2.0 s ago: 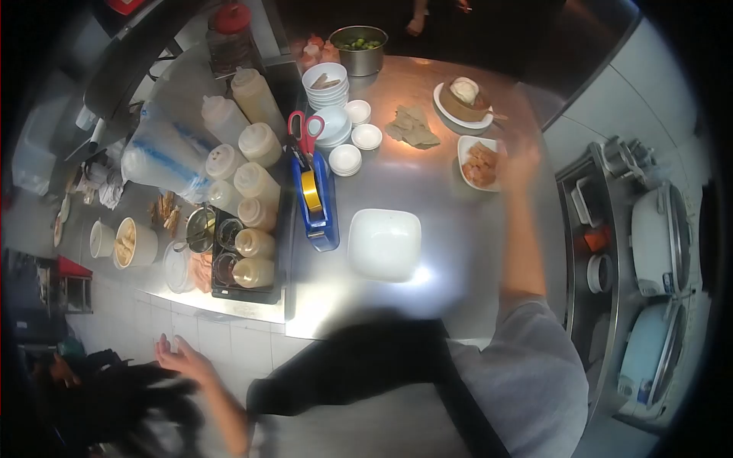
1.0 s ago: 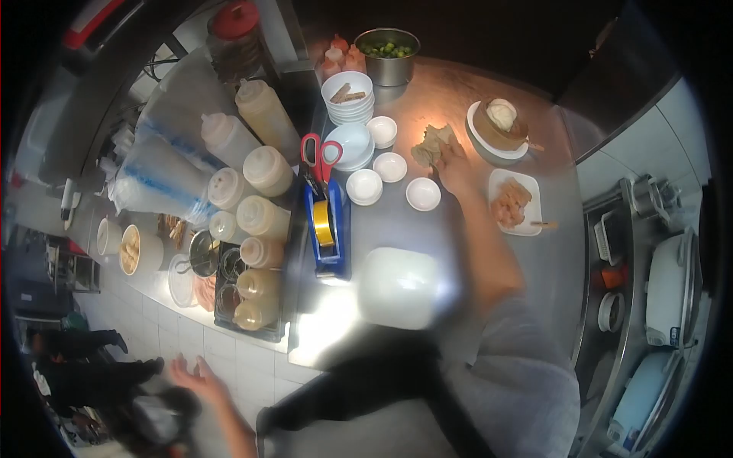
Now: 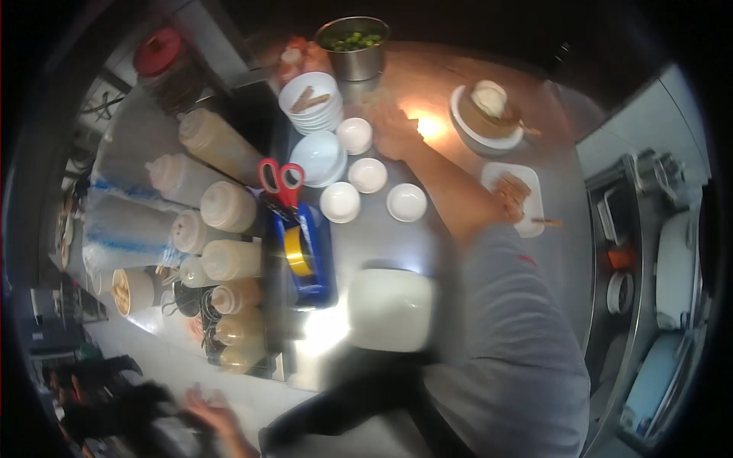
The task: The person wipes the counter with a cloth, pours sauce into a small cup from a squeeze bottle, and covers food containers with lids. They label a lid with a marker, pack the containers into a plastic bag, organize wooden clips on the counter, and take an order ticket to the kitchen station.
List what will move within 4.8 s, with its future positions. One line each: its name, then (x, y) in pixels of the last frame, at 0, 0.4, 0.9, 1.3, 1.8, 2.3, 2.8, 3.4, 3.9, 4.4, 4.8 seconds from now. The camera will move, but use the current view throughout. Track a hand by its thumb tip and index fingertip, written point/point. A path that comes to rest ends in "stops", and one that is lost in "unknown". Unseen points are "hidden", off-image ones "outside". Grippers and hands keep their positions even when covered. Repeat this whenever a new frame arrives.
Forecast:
beige wiping cloth: (386, 114) (456, 171) (448, 302) (338, 371) stops
square white bowl: (391, 309) (391, 309) (391, 309) (391, 309) (391, 300) (401, 97) (380, 99) stops
tall squeeze bottle of brown sauce: (220, 147) (220, 147) (220, 147) (220, 147) (220, 147) (220, 147) (220, 147) (380, 119) (450, 171) (461, 177) (468, 200)
left hand: (214, 393)/(196, 385) (221, 402)/(205, 395) (251, 417)/(239, 410) (261, 414)/(251, 406) (249, 398)/(238, 391) (251, 399)/(240, 391) (244, 393)/(233, 384) (253, 412)/(244, 406) (261, 416)/(256, 411) stops
right hand: (377, 132)/(374, 109) (442, 187)/(458, 164) (441, 326)/(439, 301) (357, 391)/(343, 383) (416, 326)/(421, 307) (421, 117)/(421, 103) (236, 169)/(227, 120) (397, 155)/(389, 109) (428, 180)/(422, 163) (435, 183)/(437, 171) (431, 197)/(436, 179)

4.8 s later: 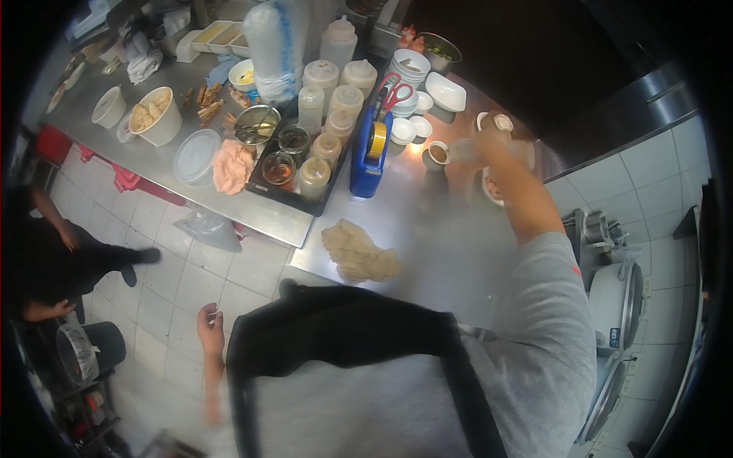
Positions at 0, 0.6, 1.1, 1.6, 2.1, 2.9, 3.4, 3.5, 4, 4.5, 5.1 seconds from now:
tall squeeze bottle of brown sauce: (493, 151) (492, 155) (499, 123) (386, 45) hidden hidden hidden hidden hidden hidden hidden
white paper order ticket: hidden hidden hidden hidden hidden hidden (81, 103) (84, 83) (136, 55) (139, 65) (139, 65)
left hand: (218, 315)/(214, 307) (213, 307)/(209, 299) (198, 300)/(194, 293) (199, 331)/(193, 325) (169, 292)/(166, 286) (45, 173)/(38, 153) (69, 90)/(70, 85) (77, 84)/(78, 79) (136, 59)/(143, 48) (105, 66)/(108, 54) (138, 104)/(140, 92)
right hand: (474, 141)/(477, 136) (478, 153)/(478, 145) (495, 114)/(504, 114) (368, 65)/(381, 43) unknown

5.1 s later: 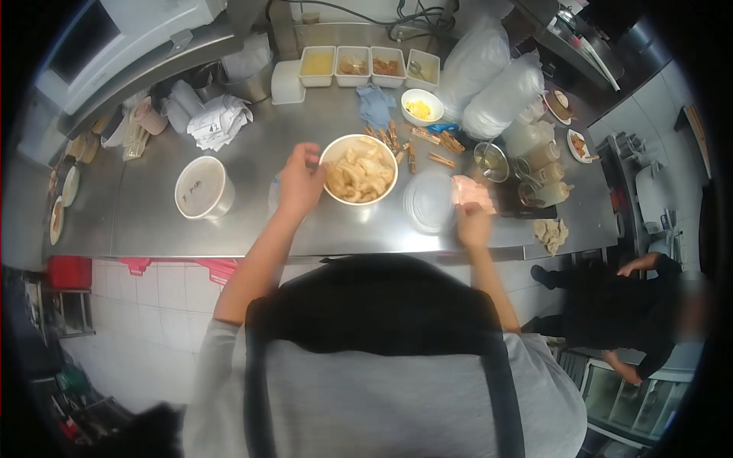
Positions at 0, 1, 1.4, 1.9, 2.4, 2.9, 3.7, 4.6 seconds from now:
clear round plastic lid: (431, 202) (413, 163) (380, 173) (380, 173) (376, 174) (368, 161) (382, 166) (383, 180)
white paper tub of fried food: (359, 171) (359, 171) (359, 171) (359, 171) (359, 171) (359, 171) (382, 170) (383, 185)
left hand: (323, 165)/(312, 147) (338, 168)/(337, 165) (347, 168)/(344, 156) (345, 168)/(351, 141) (351, 183)/(346, 152) (371, 164)/(366, 131) (373, 135)/(379, 132) (382, 146)/(383, 143)
right hand: (457, 205)/(463, 211) (435, 152)/(435, 154) (408, 147)/(405, 140) (401, 154)/(390, 143) (363, 186)/(370, 144) (402, 159)/(410, 135) (411, 152)/(409, 147) (402, 152)/(399, 147)

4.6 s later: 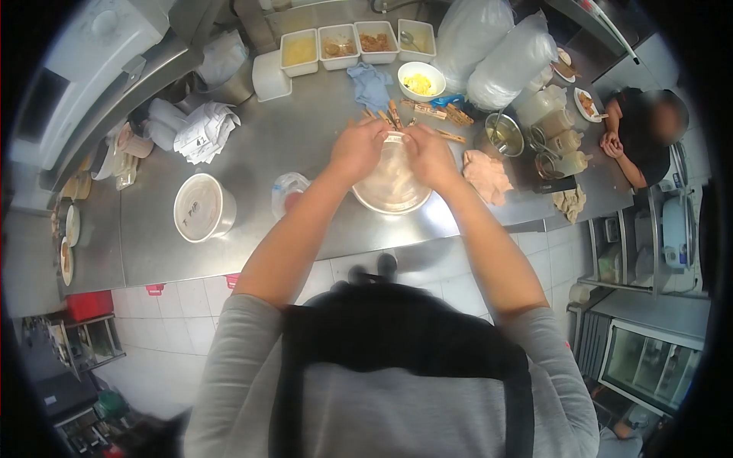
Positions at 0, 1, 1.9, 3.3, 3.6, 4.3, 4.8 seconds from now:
clear round plastic lid: (392, 173) (386, 182) (379, 155) (379, 155) (379, 155) (386, 179) (396, 190)
white paper tub of fried food: (392, 176) (385, 184) (370, 161) (370, 161) (370, 161) (385, 183) (391, 193)
left hand: (385, 134)/(386, 130) (353, 153)/(368, 142) (606, 221)/(604, 214) (567, 156)/(564, 158) (629, 182)/(628, 181) (348, 203)/(343, 214) (341, 196)/(361, 180)
right hand: (408, 138)/(404, 133) (409, 155)/(402, 143) (562, 144)/(565, 120) (580, 230)/(582, 213) (617, 221)/(620, 202) (423, 167)/(412, 147) (431, 145)/(403, 149)

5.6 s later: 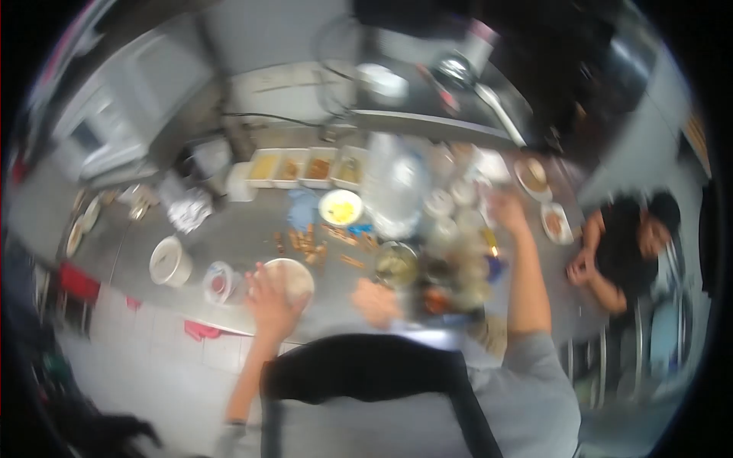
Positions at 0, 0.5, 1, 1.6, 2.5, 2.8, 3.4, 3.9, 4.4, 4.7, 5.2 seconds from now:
black marker: hidden (553, 211) (350, 313) (282, 281) (290, 272) (291, 270) (293, 265) (299, 256) (295, 297) (347, 307) (411, 340)
black marker cap: hidden (525, 212) (326, 336) (295, 340) (297, 339) (297, 339) (297, 339) (297, 339) (281, 322) (312, 330) (372, 347)
left hand: (303, 296)/(279, 266) (285, 311)/(265, 278) (330, 348)/(327, 335) (300, 348)/(289, 337) (301, 347)/(291, 340) (301, 346)/(291, 340) (301, 347)/(290, 339) (301, 347)/(291, 340) (290, 330)/(284, 323) (322, 337)/(317, 329) (385, 357)/(375, 341)
right hand: (489, 203)/(490, 205) (570, 195)/(557, 186) (359, 278)/(343, 303) (264, 280)/(274, 285) (273, 265)/(284, 273) (275, 261)/(285, 270) (277, 256)/(287, 266) (285, 249)/(294, 259) (282, 282)/(290, 294) (337, 290)/(340, 301) (401, 350)/(414, 340)

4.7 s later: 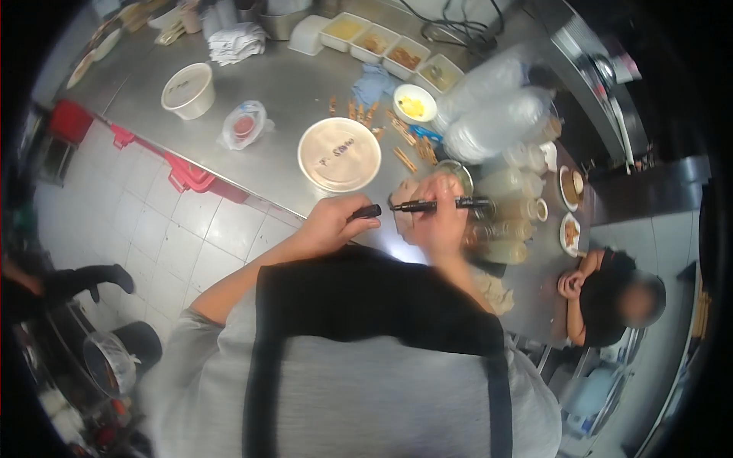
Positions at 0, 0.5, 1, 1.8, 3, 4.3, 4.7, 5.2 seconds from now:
clear round plastic lid: (339, 155) (339, 155) (339, 155) (331, 149) (170, 64) (170, 64) hidden hidden
white paper tub of fried food: (339, 159) (339, 159) (339, 159) (329, 154) (177, 73) (177, 73) hidden hidden
black marker: (439, 205) (484, 268) (574, 214) (549, 178) (562, 209) hidden hidden hidden
black marker cap: (365, 213) (442, 259) (566, 204) hidden (553, 207) hidden hidden hidden
left hand: (376, 226)/(370, 215) (450, 275)/(446, 255) (403, 164)/(400, 164) (308, 124)/(304, 125) (121, 79)/(119, 79) (130, 252)/(120, 243) (157, 292)/(146, 288) (238, 351)/(243, 354)
right hand: (438, 181)/(432, 195) (475, 275)/(491, 270) (577, 219)/(584, 222) (547, 174)/(550, 172) (570, 207)/(579, 203) (539, 175)/(550, 159) (576, 180)/(581, 167) (368, 293)/(366, 282)

